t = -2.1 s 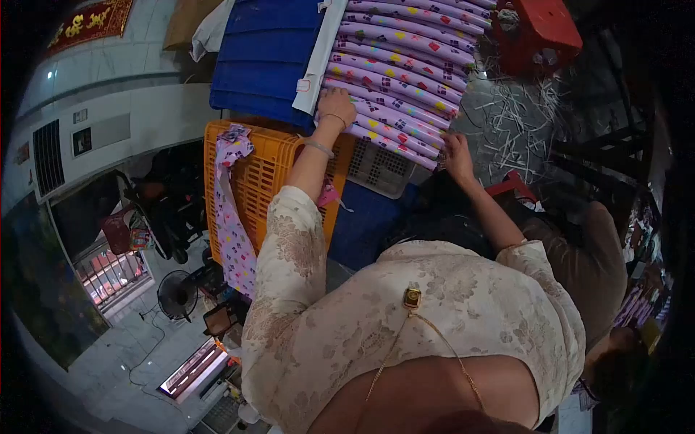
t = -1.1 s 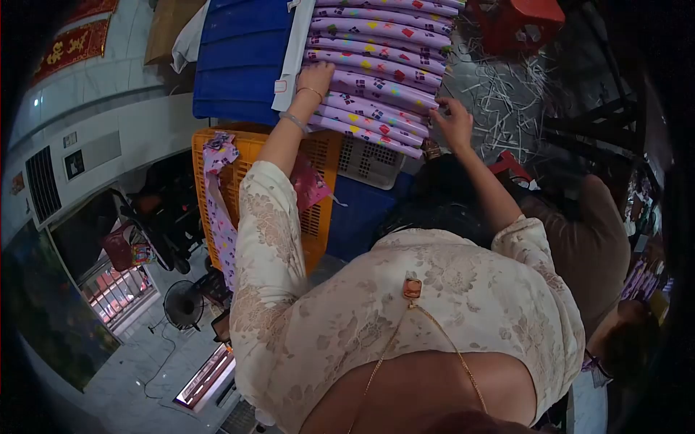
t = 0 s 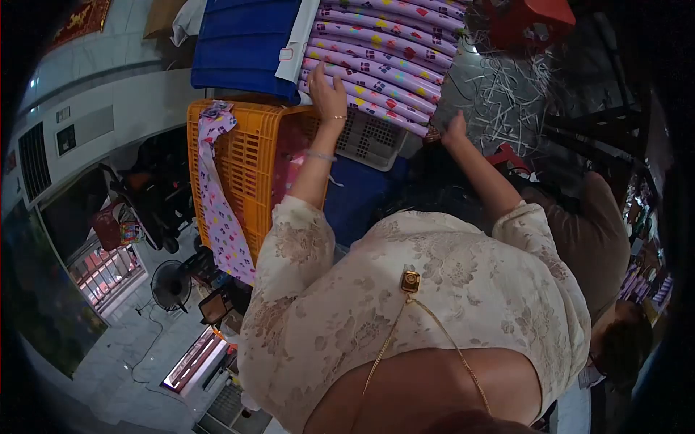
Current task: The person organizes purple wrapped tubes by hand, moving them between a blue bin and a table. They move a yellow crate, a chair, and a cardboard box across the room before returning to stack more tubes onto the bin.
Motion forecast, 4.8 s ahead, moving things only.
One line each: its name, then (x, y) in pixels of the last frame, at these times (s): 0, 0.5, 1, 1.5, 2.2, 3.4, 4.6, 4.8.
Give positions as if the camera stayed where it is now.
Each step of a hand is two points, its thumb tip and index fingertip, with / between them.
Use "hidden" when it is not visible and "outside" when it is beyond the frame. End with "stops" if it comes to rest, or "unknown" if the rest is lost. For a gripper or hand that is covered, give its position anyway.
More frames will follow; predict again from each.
left hand: (338, 75)/(321, 63) (384, 105)/(369, 111) (376, 104)/(370, 112) (361, 100)/(368, 106) (354, 94)/(355, 104) (349, 64)/(347, 53) (342, 35)/(334, 31) (344, 16)/(345, 2)
right hand: (456, 104)/(437, 109) (409, 125)/(435, 118) (422, 133)/(428, 114) (424, 131)/(427, 118) (423, 130)/(425, 119) (454, 74)/(463, 64) (438, 80)/(440, 68) (450, 57)/(454, 43)

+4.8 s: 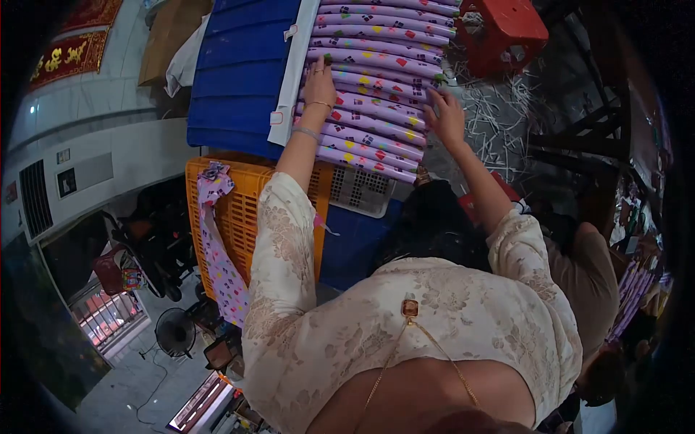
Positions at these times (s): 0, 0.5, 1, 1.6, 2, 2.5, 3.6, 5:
left hand: (327, 75)/(328, 60) (337, 88)/(331, 85) (337, 92)/(325, 82) (332, 62)/(332, 47) (333, 84)/(338, 73) (333, 77)/(318, 61) (349, 64)/(342, 47) (357, 95)/(349, 71)
right hand: (430, 107)/(432, 93) (433, 121)/(432, 107) (429, 117)/(428, 111) (432, 80)/(435, 66) (424, 114)/(427, 100) (423, 108)/(424, 96) (433, 73)/(443, 64) (444, 130)/(419, 130)

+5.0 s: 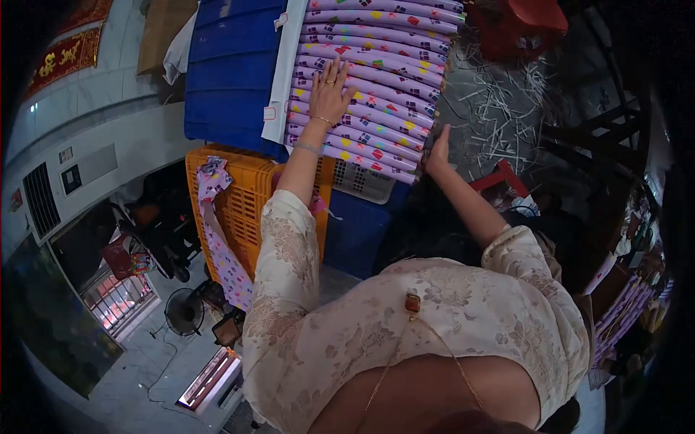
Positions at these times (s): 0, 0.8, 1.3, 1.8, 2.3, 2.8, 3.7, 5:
purple patterned wrapped tube: hidden hidden hidden hidden hidden (563, 379) (574, 364) (552, 383)
left hand: (354, 87)/(345, 62) (372, 249)/(363, 233) (414, 282)/(416, 269) unknown
right hand: (448, 124)/(422, 122) (448, 180)/(440, 180) (452, 268)/(456, 264) (434, 328)/(436, 318) (495, 407)/(496, 400) (520, 392)/(522, 391) (555, 368)/(558, 367) (563, 361)/(570, 362)

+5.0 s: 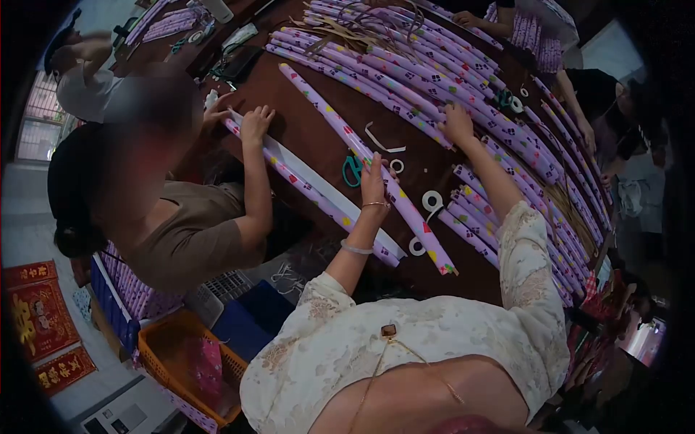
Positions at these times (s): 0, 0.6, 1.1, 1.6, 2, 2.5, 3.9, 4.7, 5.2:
purple patterned wrapped tube: (367, 161) (407, 181) (410, 194) (487, 222) (507, 249) stops
purple patterned wrapped tube: (375, 90) (424, 169) (430, 195) (498, 216) (518, 245) (510, 248) stops
purple patterned wrapped tube: hidden (371, 92) (371, 92) (371, 92) (371, 92) (371, 92) (353, 89) (411, 211) (418, 213)
purple patterned wrapped tube: hidden (379, 85) (379, 85) (379, 85) (379, 85) (379, 85) (361, 81) (428, 209) (438, 209)
left hand: (376, 154)/(379, 159) (419, 170)/(411, 163) (426, 188)/(421, 182) (515, 266)/(497, 244) (519, 308)/(519, 282) (489, 238)/(483, 244) (416, 199)/(419, 201) (397, 213)/(433, 177) (452, 225)/(451, 203)
right hand: (439, 122)/(444, 105) (476, 230)/(483, 219) (470, 254)/(476, 241) (491, 303)/(522, 271) (528, 317)/(549, 303) (542, 299)/(550, 285) (425, 141)/(433, 120) (481, 330)/(473, 304) (481, 323)/(463, 309)

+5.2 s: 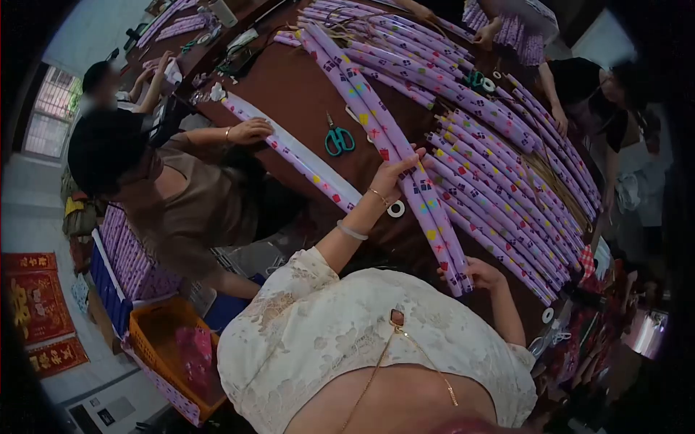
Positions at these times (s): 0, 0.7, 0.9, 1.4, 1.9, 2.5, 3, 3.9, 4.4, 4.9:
purple patterned wrapped tube: (380, 146) (335, 149) (342, 146) (357, 145) (362, 153) (341, 145) (349, 164) (183, 322) (177, 405) (184, 428)
purple patterned wrapped tube: (395, 139) (347, 140) (355, 138) (370, 137) (377, 146) (354, 139) (361, 154) (176, 294) (169, 397) (177, 422)
purple patterned wrapped tube: (369, 72) (369, 72) (369, 72) (369, 72) (369, 72) (353, 68) (379, 92) (473, 141) (99, 315) (101, 276)
left hand: (413, 158)/(414, 146) (378, 169)/(377, 158) (389, 174)/(389, 163) (408, 188)/(410, 175) (406, 186)/(407, 171) (383, 171)/(382, 158) (376, 165)/(374, 153) (212, 380)/(185, 331) (169, 395)/(163, 389) (178, 419)/(176, 417)
right hand: (463, 271)/(444, 261) (363, 108)/(357, 108) (336, 100)/(332, 102) (359, 113)/(344, 101) (401, 172)/(383, 157) (411, 108)/(419, 98) (441, 141)/(446, 150) (451, 254)/(441, 213) (174, 341)/(163, 331) (146, 282)/(147, 279)

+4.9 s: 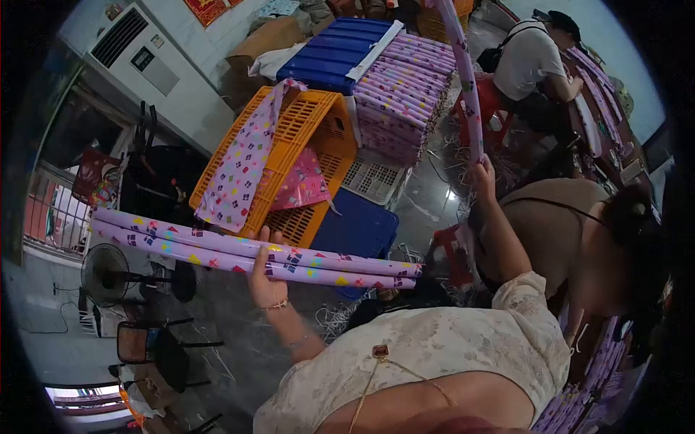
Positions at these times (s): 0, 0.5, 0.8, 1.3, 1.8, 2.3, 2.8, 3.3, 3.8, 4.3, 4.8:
purple patterned wrapped tube: (248, 266) (277, 190) (311, 112) (345, 79) (344, 89) (356, 68) (410, 78) (396, 84) (397, 85) (408, 78) (404, 79)
purple patterned wrapped tube: (255, 251) (282, 176) (316, 103) (348, 75) (345, 85) (364, 58) (455, 75) (441, 72) (418, 68) (415, 66) (412, 67)
purple patterned wrapped tube: (467, 81) (451, 88) (445, 93) (416, 69) (405, 66) (413, 66) stops
left hand: (263, 249)/(251, 232) (287, 169)/(275, 163) (322, 97)/(308, 97) (355, 71)/(342, 73) (346, 77)/(333, 83) (377, 63)/(365, 64) (431, 75)/(424, 81) (414, 78)/(408, 86) (407, 79)/(404, 85) (419, 74)/(416, 79) (413, 75)/(412, 79)
right hand: (475, 164)/(472, 161) (505, 143)/(509, 141) (504, 138)/(508, 134) (454, 90)/(457, 87) (424, 77)/(426, 74) (443, 79)/(430, 73) (509, 108)/(507, 99) (477, 89)/(473, 81) (434, 75)/(431, 71) (424, 70)/(423, 71) (426, 72)/(427, 69)

